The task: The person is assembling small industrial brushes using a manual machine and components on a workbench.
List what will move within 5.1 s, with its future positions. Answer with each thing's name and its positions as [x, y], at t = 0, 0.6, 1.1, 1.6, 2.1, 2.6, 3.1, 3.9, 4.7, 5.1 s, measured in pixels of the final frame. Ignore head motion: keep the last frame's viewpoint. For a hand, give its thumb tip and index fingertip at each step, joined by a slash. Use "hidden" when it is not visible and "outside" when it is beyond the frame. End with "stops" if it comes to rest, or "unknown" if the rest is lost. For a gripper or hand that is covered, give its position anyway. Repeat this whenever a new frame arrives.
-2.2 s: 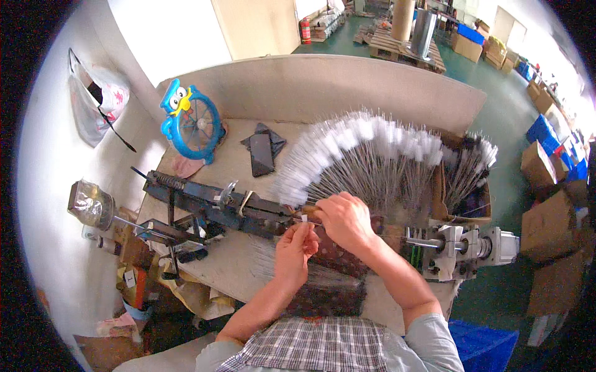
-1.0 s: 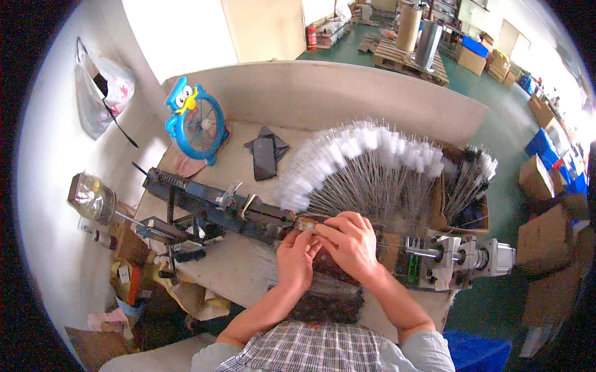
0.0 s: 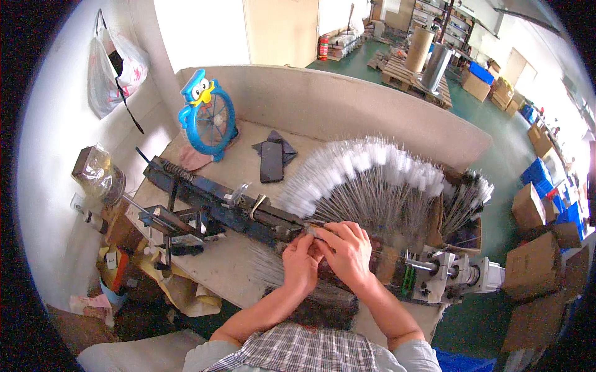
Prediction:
brass bristle guide: [313, 228] [314, 231] [317, 235] [319, 241] stops
white-handled clamp lever: hidden hidden hidden [309, 249] [309, 249] [309, 249] [262, 237] [277, 253] [247, 237] [301, 253]
wire-stem brush with white bristles: [313, 231] [314, 232] [318, 233] [318, 230] [326, 237] [326, 237] [326, 237] hidden hidden hidden
wire brush stem: hidden hidden hidden hidden hidden hidden hidden [382, 216] [364, 252] [367, 246]
left hand: [307, 235]/[313, 234] [314, 238]/[313, 233] [293, 231]/[311, 229] [294, 242]/[310, 239] [151, 255]/[158, 258] [248, 260]/[252, 258] [256, 238]/[274, 251] [378, 226]/[378, 223] [259, 239]/[273, 249] [305, 255]/[297, 259]
right hand: [322, 243]/[321, 231] [327, 243]/[327, 231] [340, 246]/[342, 236] [347, 256]/[347, 245] [326, 300]/[325, 292] [357, 300]/[353, 293] [368, 296]/[367, 290] [402, 250]/[401, 243] [303, 232]/[308, 231] [311, 237]/[312, 232]

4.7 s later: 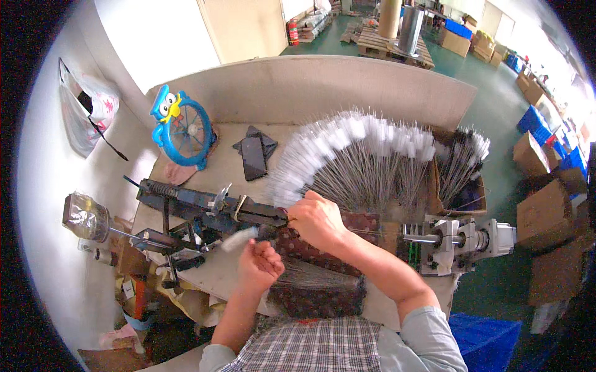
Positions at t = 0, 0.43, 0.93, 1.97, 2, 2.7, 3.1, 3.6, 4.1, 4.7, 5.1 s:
brass bristle guide: [310, 229] [310, 229] [310, 229] [310, 229] [310, 229] [338, 233] [352, 229] [309, 212] [307, 221] [297, 222] [301, 223]
white-handled clamp lever: [238, 239] [295, 245] [283, 243] [290, 249] stops
wire brush stem: [359, 232] [360, 226] [334, 227] [334, 227] [334, 227] [334, 227] [334, 227] [334, 227] hidden hidden hidden
tuft of white bristles: hidden hidden hidden hidden hidden [248, 248] [332, 229] [304, 219] stops
left hand: [253, 238]/[267, 246] [302, 246]/[295, 250] [299, 249]/[292, 248] [217, 255]/[224, 254] [212, 254]/[220, 254] [246, 256]/[251, 257] [331, 232]/[336, 232] [303, 226]/[309, 229] [293, 220]/[314, 226] [298, 226]/[299, 228] [303, 228]/[304, 223]
right hand: [292, 224]/[297, 221] [300, 227]/[301, 221] [334, 184]/[334, 180] [343, 197]/[344, 188] [338, 201]/[340, 191] [358, 237]/[345, 224] [362, 232]/[359, 221] [319, 214]/[320, 206] [314, 221]/[315, 216] [312, 231]/[310, 221] [316, 233]/[312, 221]

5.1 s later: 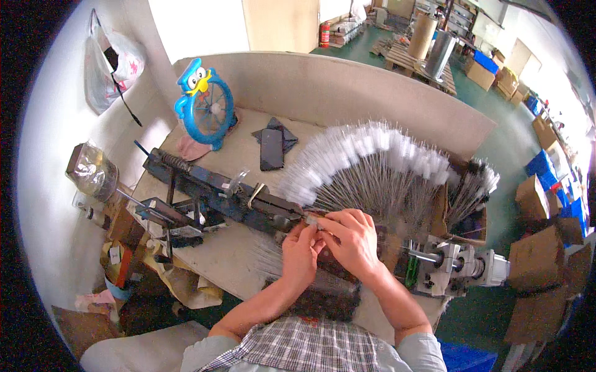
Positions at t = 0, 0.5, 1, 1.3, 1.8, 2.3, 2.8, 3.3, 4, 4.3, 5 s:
white-handled clamp lever: [298, 246] [298, 246] [298, 246] [298, 246] [298, 246] [298, 246] [298, 246] [298, 246] [298, 246] [306, 248] [266, 229]
wire brush stem: hidden hidden hidden hidden hidden hidden [395, 249] [362, 235] [362, 235] [362, 235] [363, 256]
tuft of white bristles: [312, 220] [314, 221] [314, 221] [314, 222] [311, 219] [319, 219] [327, 223] [327, 223] [327, 223] [327, 223] [333, 264]
left hand: [313, 226]/[314, 222] [311, 224]/[313, 224] [310, 226]/[315, 223] [308, 224]/[316, 223] [310, 223]/[315, 223] [313, 226]/[317, 222] [285, 222]/[315, 220] [231, 248]/[236, 246] [194, 251]/[201, 251] [302, 242]/[303, 241] [331, 279]/[334, 294]
right hand: [326, 233]/[324, 221] [324, 232]/[327, 214] [326, 234]/[327, 221] [323, 232]/[323, 218] [320, 230]/[318, 217] [328, 232]/[332, 218] [340, 244]/[340, 237] [334, 273]/[334, 267] [356, 279]/[360, 277] [368, 281]/[367, 274] [456, 252]/[453, 242]

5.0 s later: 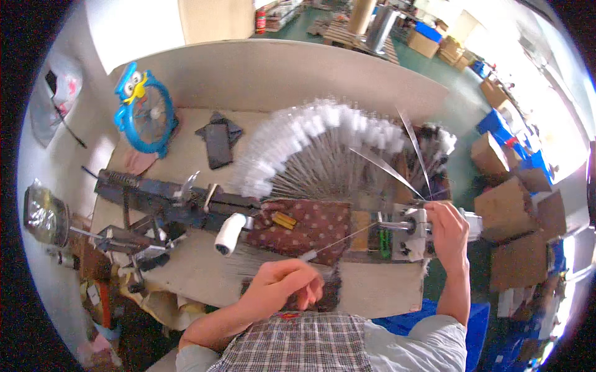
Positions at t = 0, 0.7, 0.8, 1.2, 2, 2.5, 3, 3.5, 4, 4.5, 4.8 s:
brass bristle guide: [284, 220] [284, 220] [284, 220] [284, 220] [284, 220] [284, 220] [284, 220] [284, 220] [284, 220] [301, 221] [314, 220]
white-handled clamp lever: [230, 232] [230, 232] [230, 232] [230, 232] [278, 242] [266, 241] stops
wire brush stem: [396, 175] [347, 216] [337, 221] [339, 225] [315, 218] stops
left hand: [310, 272]/[317, 286] [335, 199]/[344, 188] [315, 228]/[320, 215] [261, 250]/[262, 247] [266, 235]/[268, 233] [260, 246]/[251, 239] [218, 255]/[215, 251] [223, 260]/[221, 254] [186, 250]/[191, 248] [180, 243]/[186, 243] [211, 255]/[211, 255]
right hand: [431, 220]/[426, 211] [368, 221]/[365, 220] [356, 224]/[355, 224] [266, 221]/[269, 217] [300, 247]/[291, 239] [342, 156]/[345, 158] [341, 153]/[343, 155] [354, 162]/[355, 162] [321, 197]/[324, 189] [304, 243]/[302, 232] [328, 221]/[323, 211]

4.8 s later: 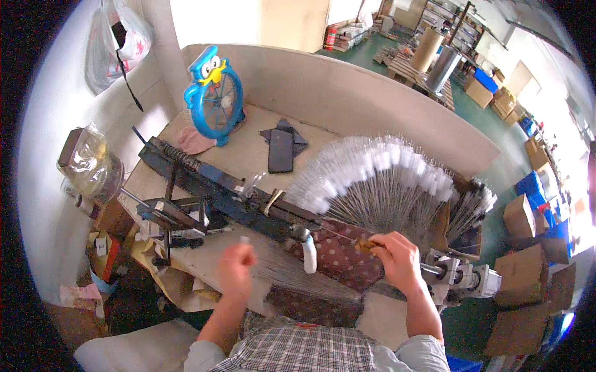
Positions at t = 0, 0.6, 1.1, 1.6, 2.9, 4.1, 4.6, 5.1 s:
brass bristle guide: [368, 246] [375, 259] [340, 229] [331, 232] [335, 233] stops
wire brush stem: [354, 239] [354, 239] hidden hidden hidden hidden hidden [407, 263]
tuft of white bristles: [245, 241] [368, 239] [340, 233] [338, 233] [342, 236] [343, 236] [348, 235] [355, 238]
left hand: [251, 252]/[250, 252] [354, 245]/[356, 247] [330, 234]/[334, 240] [310, 228]/[326, 231] [324, 235]/[331, 233] [327, 235]/[331, 232] [325, 232]/[333, 230] [307, 229]/[332, 230]
right hand: [375, 249]/[374, 240] [382, 258]/[381, 249] [345, 232]/[348, 226] [330, 241]/[338, 225] [339, 243]/[343, 226] [341, 242]/[346, 225] [351, 246]/[357, 233] [356, 252]/[359, 243]

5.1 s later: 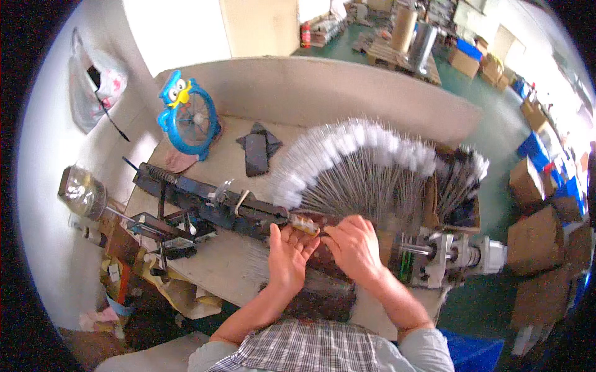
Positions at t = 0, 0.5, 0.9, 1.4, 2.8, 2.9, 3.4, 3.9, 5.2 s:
brass bristle guide: [304, 225] [305, 232] [305, 232] [305, 232] [305, 232] [305, 232] [305, 232] [305, 232] [326, 224]
white-handled clamp lever: hidden [291, 248] [291, 248] [291, 241] [275, 247] [275, 247] [294, 247] [283, 243] [280, 240]
wire brush stem: [384, 245] [347, 234] [347, 234] [347, 234] hidden hidden hidden hidden hidden
wire brush stem: hidden hidden hidden hidden [313, 239] [338, 238] [355, 235] [331, 232] [331, 232]
left hand: [274, 224]/[302, 221] [194, 254]/[201, 255] [148, 260]/[159, 262] [302, 239]/[304, 241] [324, 251]/[322, 242] [305, 262]/[305, 261] [299, 250]/[290, 258] [300, 248]/[294, 245] [289, 254]/[293, 253]
right hand: [327, 240]/[329, 231] [331, 290]/[334, 286] [356, 292]/[354, 285] [361, 282]/[357, 276] [325, 239]/[323, 234] [300, 231]/[302, 228] [293, 222]/[297, 220] [317, 258]/[312, 249] [341, 229]/[341, 220]

